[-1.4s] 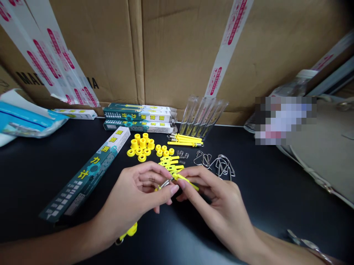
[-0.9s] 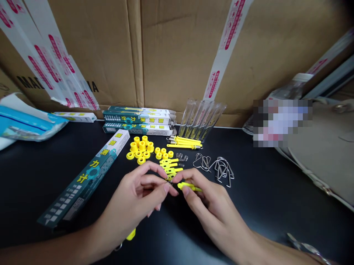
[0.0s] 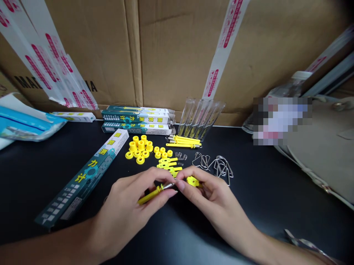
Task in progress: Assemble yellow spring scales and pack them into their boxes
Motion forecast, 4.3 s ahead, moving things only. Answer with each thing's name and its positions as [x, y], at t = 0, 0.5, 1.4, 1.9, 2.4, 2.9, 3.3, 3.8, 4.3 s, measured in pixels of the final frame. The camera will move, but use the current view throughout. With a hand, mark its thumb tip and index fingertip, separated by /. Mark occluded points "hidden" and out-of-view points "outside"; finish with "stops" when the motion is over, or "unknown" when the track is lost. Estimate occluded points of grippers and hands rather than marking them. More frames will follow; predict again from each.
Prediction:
yellow scale rod with spring and hook: [149, 197] [147, 196] [149, 191] [149, 190] [150, 190] [152, 188] stops
yellow slotted plastic stem: [193, 181] [197, 184] [193, 182] [183, 181] [183, 185] [179, 187] stops
left hand: [173, 187]/[173, 184] [173, 185]/[172, 185] [172, 184]/[170, 185] [171, 181]/[167, 180] [168, 181]/[167, 181] [167, 181]/[167, 181] [166, 184]/[167, 182] stops
right hand: [176, 181]/[174, 189] [177, 182]/[174, 190] [176, 182]/[171, 186] [182, 185]/[175, 172] [180, 186]/[173, 180] [178, 188]/[172, 185] [177, 187]/[169, 186] [176, 189]/[170, 190] [175, 186]/[168, 191]

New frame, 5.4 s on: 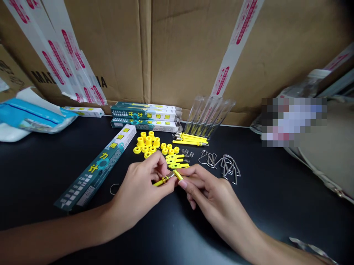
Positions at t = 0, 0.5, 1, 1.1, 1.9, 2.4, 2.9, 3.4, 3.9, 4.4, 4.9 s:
yellow scale rod with spring and hook: [159, 183] [158, 183] [153, 185] [155, 184] [171, 176] [173, 174] [162, 186] [164, 184] [161, 186] [160, 185] [162, 183]
yellow slotted plastic stem: [178, 175] [179, 173] [180, 175] [180, 176] [189, 178] [190, 172] [193, 169] [192, 166] [194, 163] [193, 164] [200, 156]
left hand: [172, 177]/[163, 178] [175, 174]/[163, 177] [175, 173]/[163, 177] [175, 173]/[160, 178] [173, 170]/[162, 177] [175, 169]/[174, 170] [182, 180]/[183, 181] [184, 179]/[185, 184] [183, 178]/[183, 177] [182, 176]/[180, 171] [165, 149]/[173, 154]
right hand: [181, 179]/[177, 181] [179, 177]/[175, 172] [175, 184]/[178, 189] [175, 186]/[179, 191] [185, 178]/[184, 184] [183, 173]/[182, 174] [186, 176]/[189, 170] [186, 174]/[183, 173] [190, 168]/[181, 163] [190, 168]/[186, 159] [199, 160]/[195, 152]

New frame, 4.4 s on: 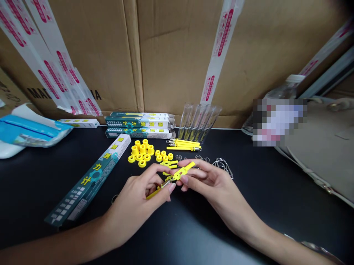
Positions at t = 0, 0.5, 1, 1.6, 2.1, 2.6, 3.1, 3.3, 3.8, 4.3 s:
yellow scale rod with spring and hook: [153, 194] [154, 191] [154, 194] [149, 197] [142, 208] [142, 209] [142, 209] [141, 209] [141, 210] [146, 202]
yellow slotted plastic stem: [183, 172] [189, 163] [181, 164] [178, 166] [176, 164] [175, 163] [175, 164] [176, 163] [175, 164] [172, 163]
left hand: [174, 183]/[173, 178] [157, 158]/[166, 161] [175, 167]/[179, 167] [175, 172]/[175, 168] [174, 173]/[172, 169] [174, 173]/[171, 168] [174, 173]/[171, 168] [175, 173]/[171, 168] [175, 174]/[171, 168] [174, 173]/[169, 173]
right hand: [180, 176]/[177, 166] [188, 167]/[185, 159] [179, 171]/[175, 162] [194, 158]/[190, 152] [188, 161]/[183, 155] [188, 163]/[183, 158] [189, 162]/[184, 157] [188, 163]/[182, 161] [186, 168]/[183, 166] [192, 162]/[184, 158]

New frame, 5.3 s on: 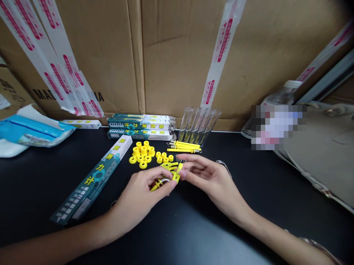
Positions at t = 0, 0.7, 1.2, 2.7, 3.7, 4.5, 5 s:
yellow scale rod with spring and hook: [155, 188] [160, 188] [159, 188] [154, 209] [181, 187] [184, 186] [179, 211]
yellow slotted plastic stem: [178, 173] [180, 171] [179, 169] [183, 168] [200, 152] [203, 149] [194, 163]
clear plastic scale tube: [184, 124] [184, 124] [184, 124] [184, 124] [184, 124] [162, 118] [155, 139]
small metal coil spring: [182, 162] [182, 169] [180, 168] hidden hidden hidden hidden
left hand: [176, 182]/[176, 186] [179, 186]/[173, 183] [176, 179]/[177, 188] [149, 162]/[154, 158] [186, 122]/[182, 117] [169, 116]/[171, 121] [157, 132]/[165, 138]
right hand: [179, 175]/[176, 159] [182, 172]/[181, 162] [182, 172]/[179, 162] [185, 168]/[185, 164] [200, 150]/[198, 148] [205, 146]/[200, 144] [194, 159]/[189, 155]

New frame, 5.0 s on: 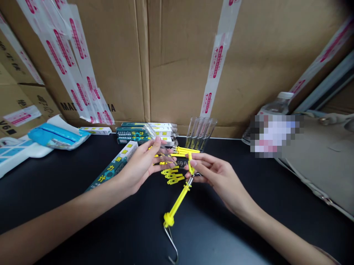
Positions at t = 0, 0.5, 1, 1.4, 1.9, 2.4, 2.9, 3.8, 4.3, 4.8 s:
yellow scale rod with spring and hook: [178, 204] [179, 227] [181, 222] [184, 219] [187, 217] [191, 208] [193, 200] [179, 186] [167, 179] [165, 178]
yellow slotted plastic stem: [191, 164] [180, 178] [182, 174] [176, 170] [175, 169] [174, 164] [169, 160] [150, 156] [137, 155] [138, 152]
clear plastic scale tube: [159, 144] [162, 147] [162, 148] [158, 148] [164, 155] [163, 153] [160, 152] [147, 153] [140, 158] [146, 160]
left hand: [160, 138]/[167, 143] [164, 140]/[168, 146] [172, 148]/[170, 150] [165, 145]/[165, 148] [173, 151]/[171, 154] [186, 177]/[169, 152] [183, 175]/[166, 149] [167, 159]/[158, 152] [162, 162]/[155, 160] [169, 170]/[158, 161]
right hand: [190, 161]/[187, 158] [177, 176]/[177, 176] [182, 172]/[192, 176] [181, 180]/[180, 165] [181, 177]/[184, 165] [182, 172]/[190, 173] [184, 169]/[185, 175] [176, 189]/[183, 203] [174, 194]/[172, 178] [172, 192]/[175, 184]

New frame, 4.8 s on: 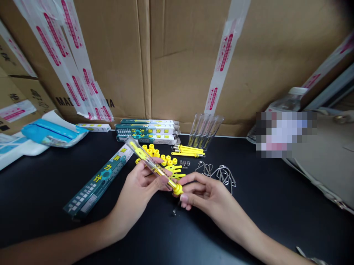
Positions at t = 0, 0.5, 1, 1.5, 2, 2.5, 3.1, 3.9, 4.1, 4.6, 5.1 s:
yellow scale rod with spring and hook: [168, 180] [168, 181] [168, 182] [167, 178] [168, 181] [168, 180] [169, 181] [171, 183] [172, 184] [171, 181] [169, 187]
yellow slotted plastic stem: [139, 152] [137, 149] [137, 149] [135, 145] [141, 148] [136, 148] [141, 147] [141, 154] [142, 152] [144, 149] [136, 152]
clear plastic scale tube: [148, 160] [149, 161] [148, 161] [151, 162] [154, 163] [152, 163] [154, 163] [154, 167] [155, 166] [155, 162] [146, 162]
left hand: [172, 172]/[160, 161] [171, 169]/[160, 161] [168, 166]/[159, 161] [172, 176]/[161, 163] [173, 177]/[165, 164] [174, 180]/[166, 170] [178, 178]/[171, 174] [180, 179]/[172, 175] [181, 180]/[174, 179] [172, 172]/[172, 169] [163, 169]/[161, 168]
right hand: [176, 196]/[178, 186] [175, 196]/[173, 183] [174, 203]/[173, 181] [172, 192]/[177, 196] [169, 198]/[172, 206] [176, 191]/[178, 212] [174, 188]/[182, 215] [176, 192]/[177, 213] [178, 193]/[183, 218] [173, 192]/[173, 213] [174, 204]/[164, 211]

